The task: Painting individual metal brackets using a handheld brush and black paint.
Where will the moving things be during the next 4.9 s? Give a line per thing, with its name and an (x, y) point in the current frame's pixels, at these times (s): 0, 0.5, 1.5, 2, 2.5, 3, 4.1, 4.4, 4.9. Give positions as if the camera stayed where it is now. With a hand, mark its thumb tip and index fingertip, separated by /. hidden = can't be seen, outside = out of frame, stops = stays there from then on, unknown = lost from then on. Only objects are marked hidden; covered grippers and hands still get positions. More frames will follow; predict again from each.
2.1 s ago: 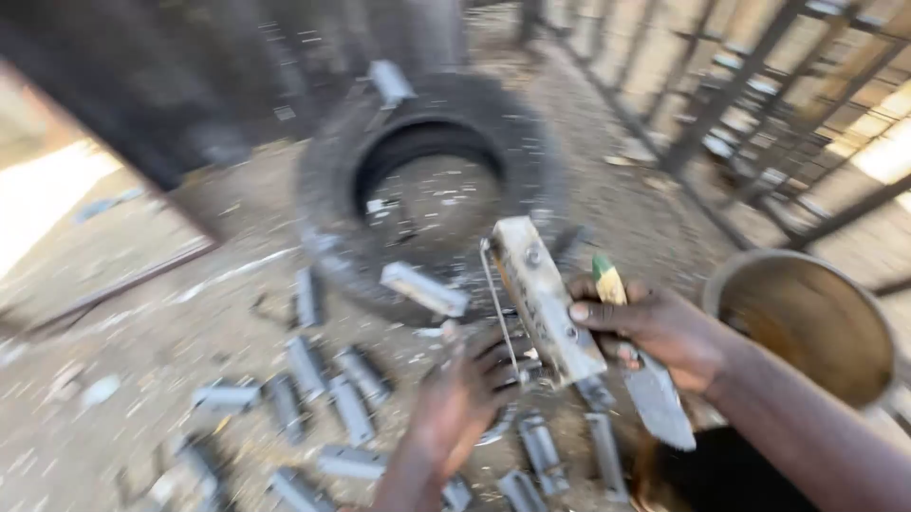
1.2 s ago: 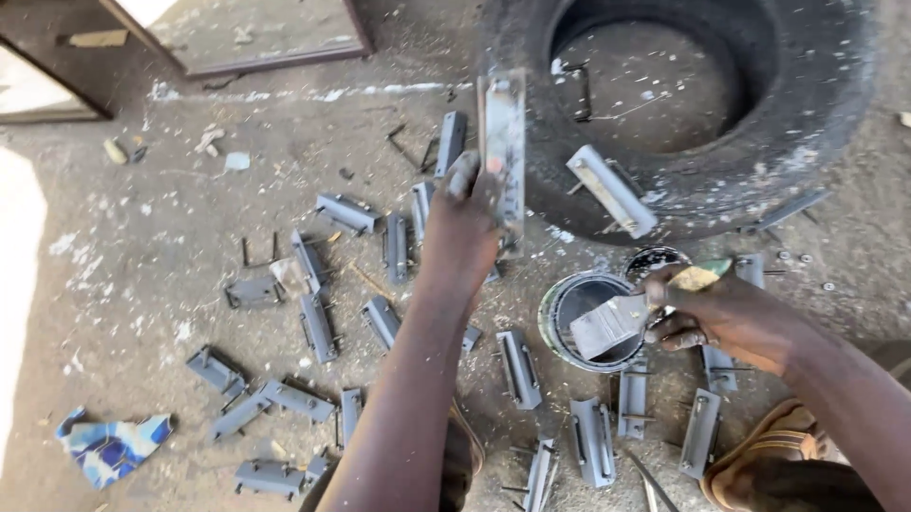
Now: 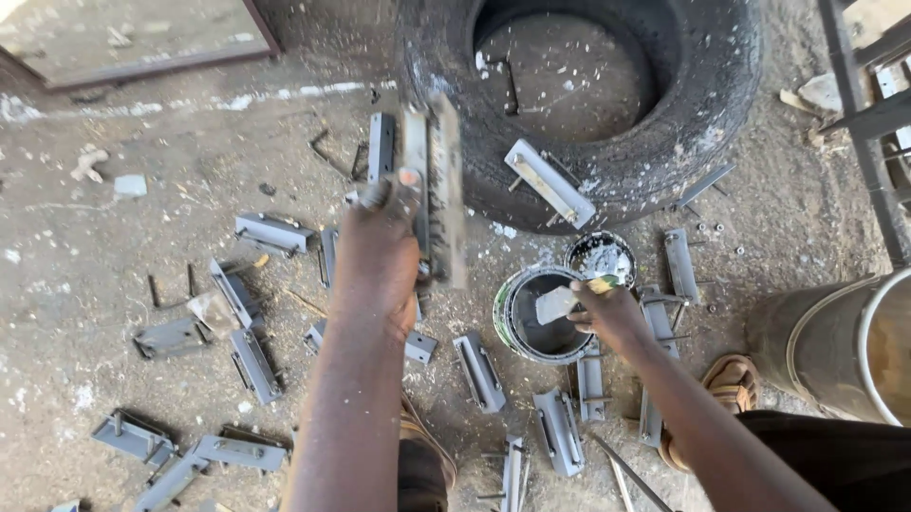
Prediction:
metal angle bracket with holes: (443, 192) (499, 206) (586, 277) (590, 288) (567, 245) (571, 245) (571, 260) (596, 272) (568, 263)
paintbrush with green-tipped handle: (574, 296) (581, 300) (769, 161) (804, 189) (786, 284) (667, 259) (705, 245) (729, 276) (733, 348)
thin flat metal strip: (416, 178) (472, 200) (521, 268) (526, 270) (504, 244) (504, 243) (509, 251) (524, 260) (505, 256)
left hand: (428, 192)/(445, 187) (489, 190)/(500, 202) (566, 243)/(592, 251) (576, 239)/(597, 254) (535, 216)/(575, 223) (543, 209)/(587, 220) (534, 218)/(579, 229) (570, 235)/(604, 241) (537, 227)/(572, 245)
right hand: (570, 289)/(578, 294) (577, 293)/(584, 310) (753, 169)/(728, 149) (767, 208)/(742, 171) (714, 296)/(736, 235) (661, 283)/(649, 293) (688, 262)/(667, 253) (707, 298)/(675, 284) (698, 371)/(677, 342)

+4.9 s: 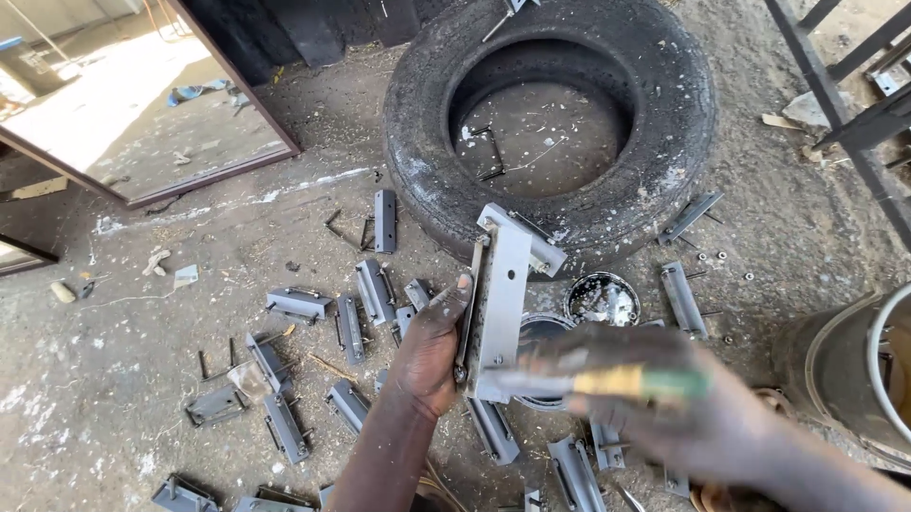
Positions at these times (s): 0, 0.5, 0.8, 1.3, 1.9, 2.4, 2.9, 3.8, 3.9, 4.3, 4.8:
metal angle bracket with holes: (503, 313) (504, 307) (517, 278) (524, 270) (428, 272) (441, 271) (464, 320) (426, 253) (419, 251) (426, 241) (442, 235)
paintbrush with green-tipped handle: (591, 383) (668, 230) (556, 303) (553, 285) (566, 353) (576, 457) (605, 306) (545, 344) (542, 340) (532, 335) (544, 351)
thin flat metal strip: (471, 307) (484, 305) (501, 274) (525, 275) hidden hidden (559, 473) stops
left hand: (465, 285)/(508, 295) (483, 295)/(493, 283) (519, 298)/(525, 295) (531, 311)/(530, 310) (413, 269)/(427, 264) (423, 275)/(433, 263) (456, 309)/(463, 311) (417, 277)/(427, 269) (416, 275)/(435, 280) (408, 271)/(427, 278) (423, 274)/(437, 268)
right hand: (566, 406)/(541, 382) (641, 241)/(636, 256) (538, 325)/(539, 298) (536, 308)/(557, 297) (585, 380)/(595, 382) (593, 474)/(600, 464) (580, 278)/(612, 313) (555, 359)/(557, 351) (545, 368)/(553, 356) (520, 340)/(531, 354) (534, 370)/(545, 365)

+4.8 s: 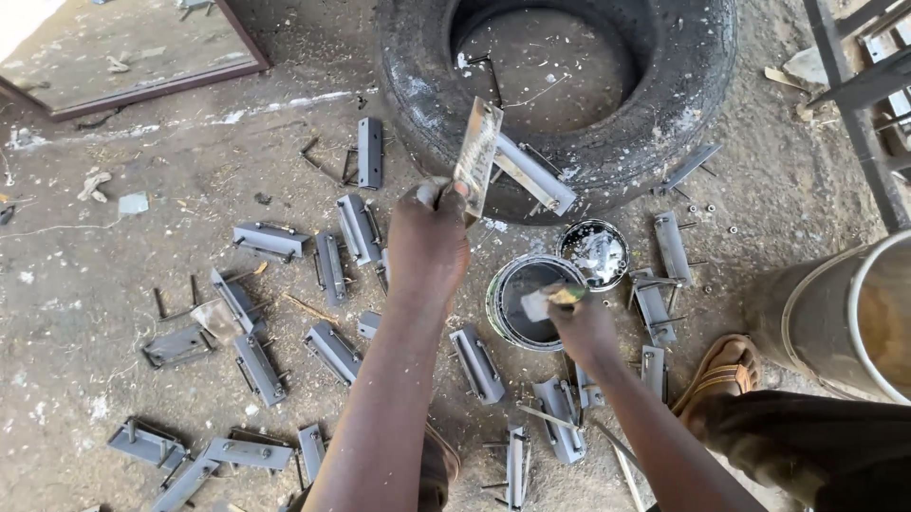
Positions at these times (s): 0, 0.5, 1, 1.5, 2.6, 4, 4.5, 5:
metal angle bracket with holes: (478, 156) (485, 153) (569, 195) (562, 187) (548, 172) (564, 166) (565, 163) (590, 179)
paintbrush with green-tipped handle: (551, 299) (574, 313) (718, 150) (639, 202) (631, 199) (635, 170) (636, 166) (755, 81)
left hand: (457, 200)/(466, 196) (463, 194)/(476, 189) (521, 223)/(529, 218) (511, 219)/(518, 231) (502, 205)/(509, 225) (522, 183)/(536, 209) (526, 190)/(530, 216) (534, 202)/(538, 223)
right hand: (542, 316)/(549, 313) (563, 315)/(576, 319) (722, 151)/(714, 140) (632, 207)/(613, 189) (618, 217)/(590, 189) (635, 169)/(609, 158) (637, 163)/(614, 158) (743, 96)/(729, 66)

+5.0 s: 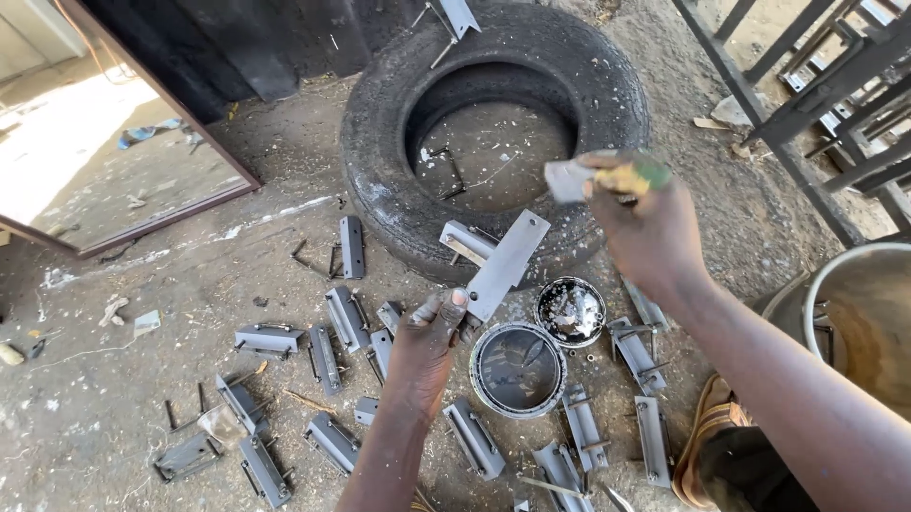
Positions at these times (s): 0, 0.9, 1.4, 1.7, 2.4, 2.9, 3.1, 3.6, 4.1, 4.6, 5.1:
metal angle bracket with holes: (505, 266) (469, 249) (494, 270) (488, 266) (524, 353) (513, 353) (511, 344) (485, 308) (490, 305) (458, 267) (414, 260)
paintbrush with green-tipped handle: (605, 179) (517, 346) (599, 193) (537, 294) (512, 315) (505, 332) (506, 316) (495, 346) (485, 363) (578, 244) (565, 253)
left hand: (459, 292)/(469, 309) (432, 318)/(430, 291) (446, 305)/(446, 294) (435, 304)/(445, 299) (499, 349)/(492, 349) (487, 344)/(480, 352) (467, 312)/(457, 323) (466, 319)/(470, 352) (468, 328)/(475, 346) (433, 302)/(446, 317) (392, 294)/(407, 313)
right hand: (596, 193)/(585, 169) (508, 364)/(477, 349) (584, 208)/(569, 190) (525, 302)/(504, 288) (515, 344)/(519, 341) (514, 344)/(500, 329) (513, 323)/(501, 316) (505, 336)/(504, 328) (493, 330)/(487, 320) (558, 212)/(545, 233) (549, 268)/(542, 249)

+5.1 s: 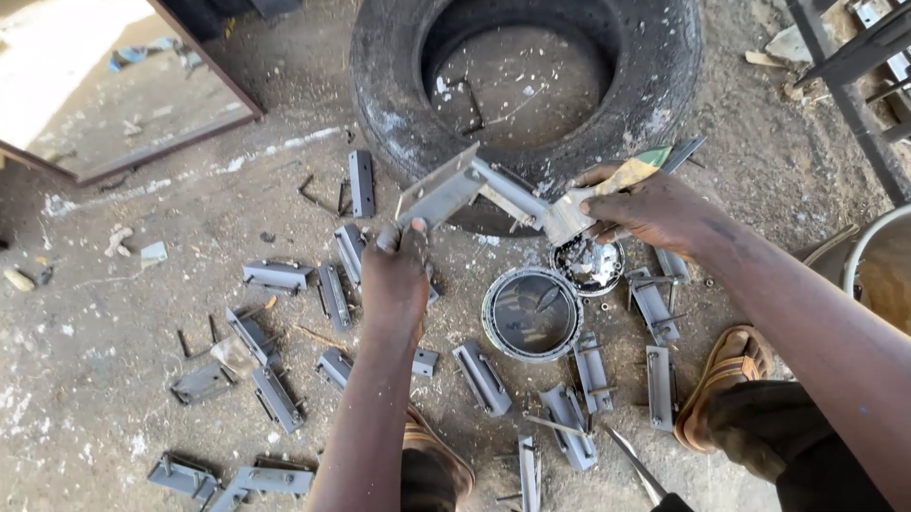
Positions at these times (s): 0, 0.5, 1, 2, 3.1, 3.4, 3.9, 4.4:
metal angle bracket with holes: (440, 192) (422, 175) (415, 175) (501, 191) (516, 199) (522, 193) (508, 205) (510, 223)
paintbrush with green-tipped handle: (605, 192) (529, 297) (535, 297) (625, 169) (630, 148) (633, 142) (579, 200) (618, 160)
left hand: (415, 228)/(431, 250) (402, 211)/(419, 207) (401, 210)/(422, 221) (471, 236)/(487, 257) (483, 223)/(499, 233) (480, 227)/(493, 229) (474, 228)/(481, 243) (466, 244)/(473, 250)
right hand: (587, 207)/(577, 187) (525, 306)/(517, 288) (523, 306)/(527, 315) (627, 168)/(610, 161) (612, 152)/(601, 155) (624, 145)/(617, 146) (569, 224)/(556, 200) (601, 189)/(593, 163)

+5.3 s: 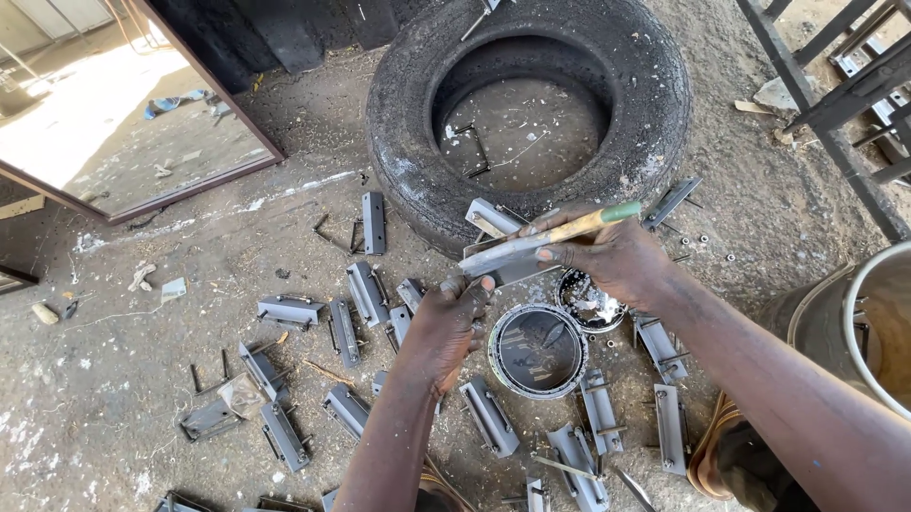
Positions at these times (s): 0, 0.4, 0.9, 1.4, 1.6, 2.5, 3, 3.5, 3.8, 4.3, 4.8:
metal angle bracket with holes: (512, 262) (515, 255) (511, 261) (507, 250) (504, 236) (507, 226) (506, 220) (513, 226) stops
paintbrush with green-tipped handle: (551, 238) (553, 224) (551, 235) (577, 215) (587, 186) (621, 169) (636, 171) (652, 150) (641, 161) (632, 171) (583, 218)
left hand: (493, 278)/(491, 296) (488, 272)/(487, 289) (493, 277)/(489, 293) (488, 274)/(485, 288) (480, 272)/(474, 285) (475, 271)/(473, 283) (474, 275)/(475, 284) (481, 274)/(480, 282) (477, 274)/(479, 282) (480, 265)/(486, 281) (481, 267)/(485, 280)
right hand: (550, 254)/(541, 240) (566, 238)/(558, 220) (559, 241)/(550, 227) (556, 231)/(550, 218) (577, 205)/(578, 195) (593, 205)/(596, 179) (619, 194)/(615, 176) (632, 172)/(633, 149) (623, 176)/(619, 153) (628, 188)/(622, 177) (574, 232)/(564, 214)

